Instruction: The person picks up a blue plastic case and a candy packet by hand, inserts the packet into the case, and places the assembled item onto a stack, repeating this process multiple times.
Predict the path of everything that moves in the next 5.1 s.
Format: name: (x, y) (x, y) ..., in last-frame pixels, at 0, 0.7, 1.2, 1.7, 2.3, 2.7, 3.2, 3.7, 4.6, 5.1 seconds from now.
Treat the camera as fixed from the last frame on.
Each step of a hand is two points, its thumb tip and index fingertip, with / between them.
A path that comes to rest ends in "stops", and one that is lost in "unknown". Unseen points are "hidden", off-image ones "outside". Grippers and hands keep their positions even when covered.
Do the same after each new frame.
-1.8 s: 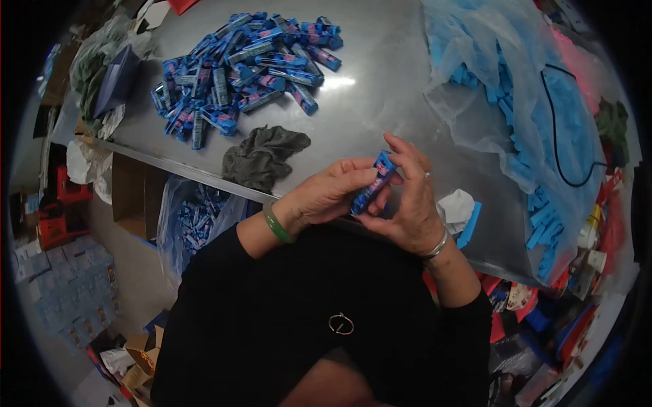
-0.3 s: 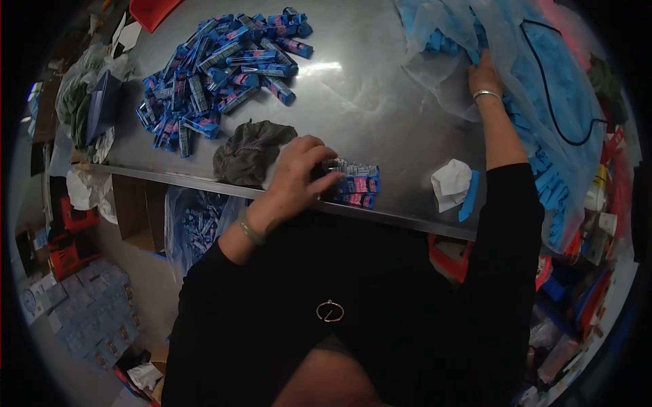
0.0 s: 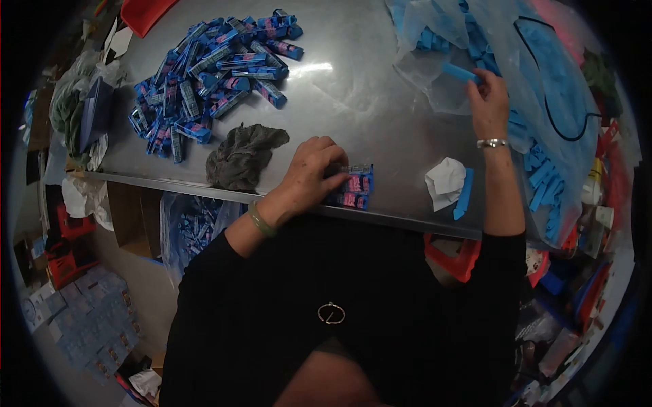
blue plastic case: (461, 74) (405, 127) (392, 132) (372, 129) (350, 148) (347, 141) hidden hidden hidden hidden
blue and pink candy packet: (346, 171) (350, 162) (347, 160) (346, 150) (349, 150) (345, 142) hidden hidden hidden hidden
blue plastic case: hidden hidden hidden hidden hidden hidden hidden (479, 73) (416, 118) (414, 115)
blue and pink candy packet: hidden hidden hidden hidden hidden hidden (351, 166) (353, 165) (355, 159) (355, 149)
left hand: (343, 176)/(341, 167) (337, 162)/(337, 160) (332, 159)/(332, 158) (345, 155)/(350, 150) (347, 150)/(359, 145) (341, 145)/(352, 137) (199, 74)/(188, 56) (343, 174)/(342, 158) (344, 156)/(342, 153) (343, 147)/(345, 142)
right hand: (468, 83)/(474, 70) (437, 115)/(427, 105) (425, 113)/(412, 106) (394, 122)/(394, 100) (348, 184)/(362, 116) (370, 167)/(396, 98) (482, 86)/(489, 78) (482, 85)/(487, 77) (436, 126)/(434, 102) (444, 108)/(438, 89)

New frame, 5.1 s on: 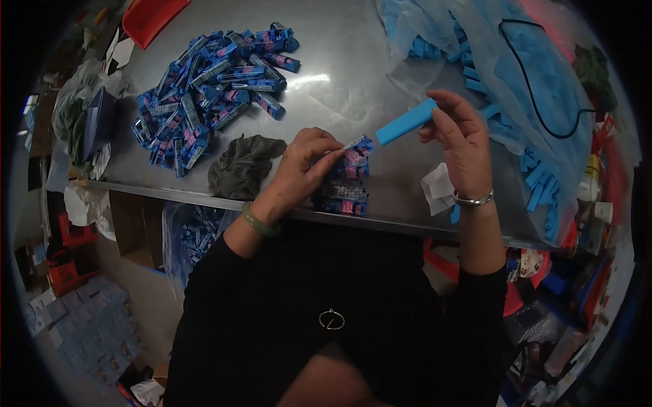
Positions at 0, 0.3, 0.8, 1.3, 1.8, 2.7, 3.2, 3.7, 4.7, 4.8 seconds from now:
blue plastic case: (406, 122) (393, 131) (367, 150) (357, 154) (356, 156) hidden hidden hidden hidden hidden
blue plastic case: hidden hidden hidden hidden hidden (471, 75) (462, 82) (419, 121) (365, 146) (361, 148)
blue and pink candy packet: hidden hidden hidden hidden hidden (347, 167) (350, 165) (354, 162) (359, 154) (358, 151)
left hand: (340, 155)/(341, 151) (342, 159)/(345, 152) (360, 164)/(366, 152) (357, 156)/(366, 149) (353, 152)/(364, 149) (325, 152)/(323, 135) (344, 169)/(343, 158) (343, 164)/(343, 160) (357, 162)/(365, 157) (356, 160)/(364, 155)
right hand: (435, 113)/(428, 95) (421, 112)/(412, 102) (383, 130)/(387, 122) (356, 187)/(370, 133) (352, 193)/(371, 123) (476, 89)/(471, 79) (459, 92)/(460, 72) (439, 113)/(439, 102) (381, 149)/(381, 124) (369, 165)/(375, 128)

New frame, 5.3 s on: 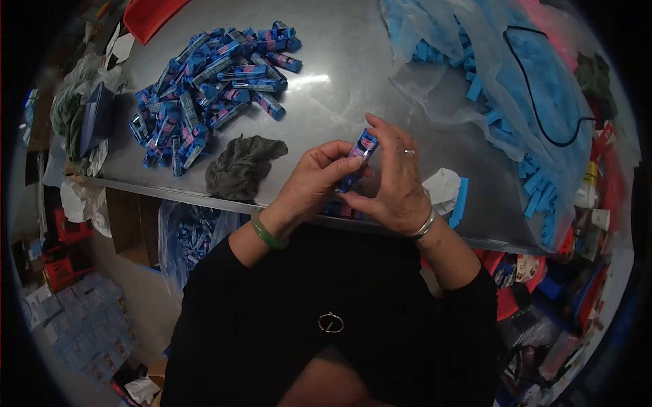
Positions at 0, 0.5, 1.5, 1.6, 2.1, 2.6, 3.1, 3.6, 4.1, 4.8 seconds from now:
blue plastic case: hidden (476, 82) (422, 125) (417, 129) (395, 147) (396, 140) (375, 150) (364, 156) (357, 166) (163, 61)
blue and pink candy packet: hidden hidden (343, 186) (343, 187) (341, 185) (347, 167) (353, 168) (353, 161) (356, 168) (163, 61)
left hand: (357, 159)/(365, 156) (186, 60)/(176, 49) (339, 193)/(338, 182) (339, 193)/(336, 181) (338, 185)/(330, 181) (338, 171)/(342, 168) (353, 175)/(359, 169) (355, 170)/(355, 154) (356, 165)/(364, 163) (171, 63)/(162, 54)
right hand: (351, 191)/(373, 123) (467, 87)/(476, 81) (437, 131)/(441, 111) (432, 134)/(436, 113) (416, 144)/(412, 128) (429, 123)/(419, 114) (394, 142)/(389, 124) (385, 150)/(385, 137) (353, 196)/(372, 136) (445, 78)/(447, 66)

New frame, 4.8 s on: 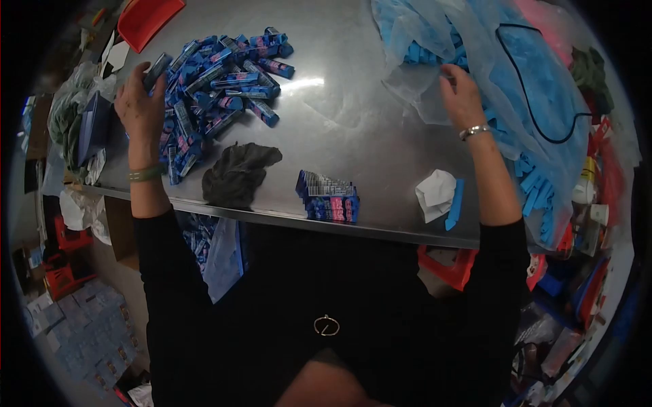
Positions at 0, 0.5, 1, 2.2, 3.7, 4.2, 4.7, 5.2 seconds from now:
blue plastic case: hidden (424, 51) (436, 58) (364, 160) (341, 177) hidden hidden hidden
blue plastic case: hidden hidden hidden hidden hidden hidden (419, 53) (423, 66)
left hand: (164, 73)/(155, 65) (321, 189)/(319, 173) (331, 195)/(329, 187) (340, 188)/(346, 181) (338, 162)/(359, 166) (195, 62)/(187, 48) (333, 195)/(330, 181) (332, 187)/(333, 184)
right hand: (437, 79)/(439, 67) (421, 50)/(430, 55) (436, 62)/(448, 59) (385, 149)/(376, 134) (338, 208)/(352, 142) (427, 73)/(430, 66) (415, 58)/(425, 60) (424, 77)/(431, 63)

